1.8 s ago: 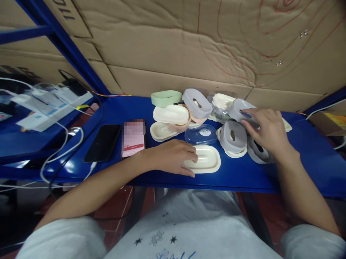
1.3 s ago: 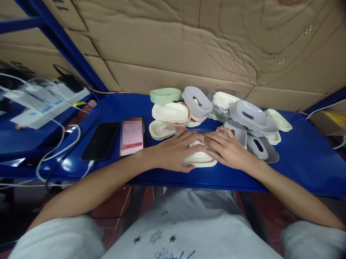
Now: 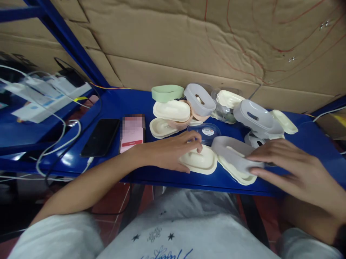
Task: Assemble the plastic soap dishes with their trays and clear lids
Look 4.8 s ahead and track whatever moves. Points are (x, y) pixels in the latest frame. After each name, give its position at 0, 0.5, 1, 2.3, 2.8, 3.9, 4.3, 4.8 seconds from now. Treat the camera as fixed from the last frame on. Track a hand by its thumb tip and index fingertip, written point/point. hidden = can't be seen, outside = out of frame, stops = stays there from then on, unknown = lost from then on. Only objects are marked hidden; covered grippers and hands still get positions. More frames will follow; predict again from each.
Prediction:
cream oval tray: (199, 159) (197, 170) hidden hidden hidden hidden hidden hidden
grey slotted soap dish: (236, 155) (202, 159) (198, 159) (187, 164) (187, 164) (195, 160) (209, 143) (208, 135)
clear lid with sticker: (204, 132) (204, 132) (204, 132) (187, 161) (187, 162) (195, 157) (210, 141) (208, 133)
cream oval tray: (237, 170) (238, 163) (238, 163) (238, 163) (238, 163) (238, 163) (241, 161) (241, 162)
left hand: (187, 169)/(200, 155) (184, 172)/(208, 145) (185, 173)/(198, 160) (189, 183)/(184, 150) (189, 181)/(185, 151) (190, 180)/(185, 150) (186, 171)/(188, 147) (204, 170)/(205, 147)
right hand: (252, 171)/(244, 162) (222, 180)/(214, 176) (212, 178)/(199, 169) (199, 177)/(187, 163) (204, 176)/(193, 162) (211, 170)/(200, 160) (237, 172)/(238, 152) (236, 176)/(231, 163)

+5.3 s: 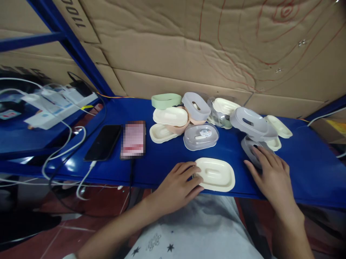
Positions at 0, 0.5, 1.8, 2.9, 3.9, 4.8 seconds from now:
cream oval tray: (214, 174) (212, 175) (212, 188) (210, 185) (213, 184) hidden
grey slotted soap dish: (258, 151) (241, 155) (212, 173) (210, 170) (211, 173) (206, 171)
clear lid with sticker: (221, 116) (221, 116) (221, 116) (221, 116) (215, 166) (207, 169)
left hand: (203, 188)/(202, 184) (202, 191)/(201, 188) (198, 186)/(207, 176) (201, 186)/(206, 179) (200, 185)/(207, 169) (200, 186)/(203, 163)
right hand: (247, 163)/(248, 150) (250, 169)/(245, 160) (227, 191)/(217, 181) (221, 187)/(213, 173) (235, 164)/(234, 146) (213, 190)/(208, 171)

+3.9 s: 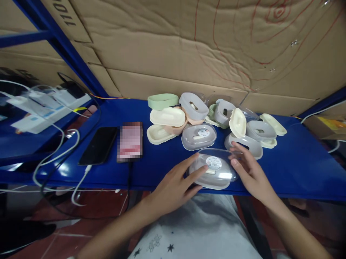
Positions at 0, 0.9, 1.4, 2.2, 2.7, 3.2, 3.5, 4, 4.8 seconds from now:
grey slotted soap dish: (210, 173) (205, 171) (256, 180) (283, 159) stops
clear lid with sticker: (214, 165) (206, 169) (257, 177) (284, 157) stops
cream oval tray: (162, 134) (162, 134) (162, 134) (181, 167) (179, 166) (180, 160) (176, 160) (171, 159) (171, 159)
cream oval tray: (168, 117) (168, 117) (168, 117) (168, 117) (162, 123) (223, 176) (218, 169) (215, 173) (214, 183)
grey slotted soap dish: (244, 146) (244, 146) (244, 146) (244, 146) (244, 146) (244, 146) (244, 146) (227, 160) (214, 169)
left hand: (200, 185)/(206, 168) (200, 186)/(202, 163) (182, 157)/(174, 138) (177, 182)/(188, 176) (177, 180)/(188, 174) (170, 174)/(181, 170) (172, 175)/(181, 168) (203, 190)/(206, 181) (199, 183)/(203, 174)
right hand: (233, 162)/(232, 145) (212, 189)/(207, 171) (261, 196)/(262, 177) (218, 162)/(206, 153) (167, 135)/(169, 132) (236, 197)/(229, 189) (241, 163)/(239, 150) (235, 174)/(230, 166) (222, 189)/(211, 179)

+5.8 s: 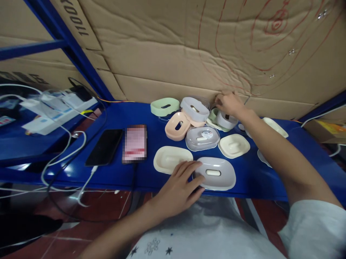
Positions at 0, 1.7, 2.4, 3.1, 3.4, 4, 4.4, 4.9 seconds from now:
cream oval tray: (173, 160) (173, 160) (195, 170) (206, 174) (205, 173) (208, 181) (210, 186) hidden
grey slotted soap dish: (215, 173) (214, 175) (262, 165) (310, 155) stops
clear lid with sticker: (222, 104) (214, 173) (264, 163) (311, 153) stops
grey slotted soap dish: (227, 119) (227, 119) (227, 119) (235, 126) (235, 129) (207, 170) stops
left hand: (201, 187)/(204, 182) (203, 188)/(206, 174) (205, 198)/(213, 190) (199, 187)/(204, 176) (199, 186)/(202, 165) (200, 186)/(204, 177) stops
right hand: (219, 103)/(218, 101) (219, 191)/(212, 174) unknown

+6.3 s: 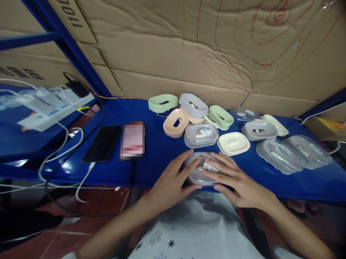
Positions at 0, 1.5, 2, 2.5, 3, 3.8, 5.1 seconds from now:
grey slotted soap dish: (203, 170) hidden (317, 154) (319, 156) (322, 158) stops
clear lid with sticker: (204, 168) hidden (318, 151) (320, 153) (323, 156) stops
cream oval tray: (234, 143) (234, 143) (234, 143) (234, 143) (234, 143) (234, 143) (225, 166)
peach slotted soap dish: (176, 123) (176, 123) (176, 123) (177, 121) (168, 131) (191, 160) (185, 158)
green slotted soap dish: (220, 117) (220, 117) (220, 117) (220, 117) (221, 114) (233, 128) (231, 154)
left hand: (200, 187)/(200, 159) (196, 179)/(200, 158) (195, 178)/(199, 160) (180, 145)/(184, 130) (162, 146)/(171, 140) (183, 174)/(186, 173) (180, 172)/(183, 167)

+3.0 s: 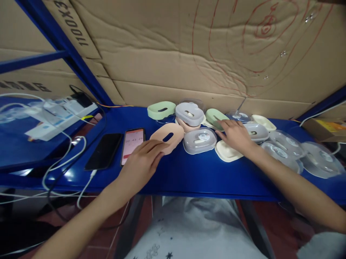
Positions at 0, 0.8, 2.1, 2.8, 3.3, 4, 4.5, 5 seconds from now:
cream oval tray: (229, 150) (229, 150) (222, 171) (216, 184) hidden hidden hidden hidden
peach slotted soap dish: (167, 137) (190, 165) (184, 163) (167, 160) stops
green slotted soap dish: (217, 119) (229, 133) (227, 158) (217, 170) (213, 170) (207, 168) stops
clear lid with sticker: (238, 117) (238, 117) (238, 117) (238, 117) (240, 117) (233, 129) (203, 166) (203, 166)
left hand: (161, 152)/(169, 146) (182, 179)/(185, 178) (179, 177)/(182, 173) (207, 186)/(210, 180) (198, 184)/(204, 178) (197, 182)/(200, 173) (198, 180)/(198, 164) (197, 179)/(197, 167)
right hand: (218, 130)/(217, 122) (245, 141)/(239, 135) (241, 173)/(232, 162) (226, 191)/(215, 179) (242, 118)/(244, 109) (240, 135)/(239, 121) (218, 177)/(216, 159) (216, 182)/(214, 162)

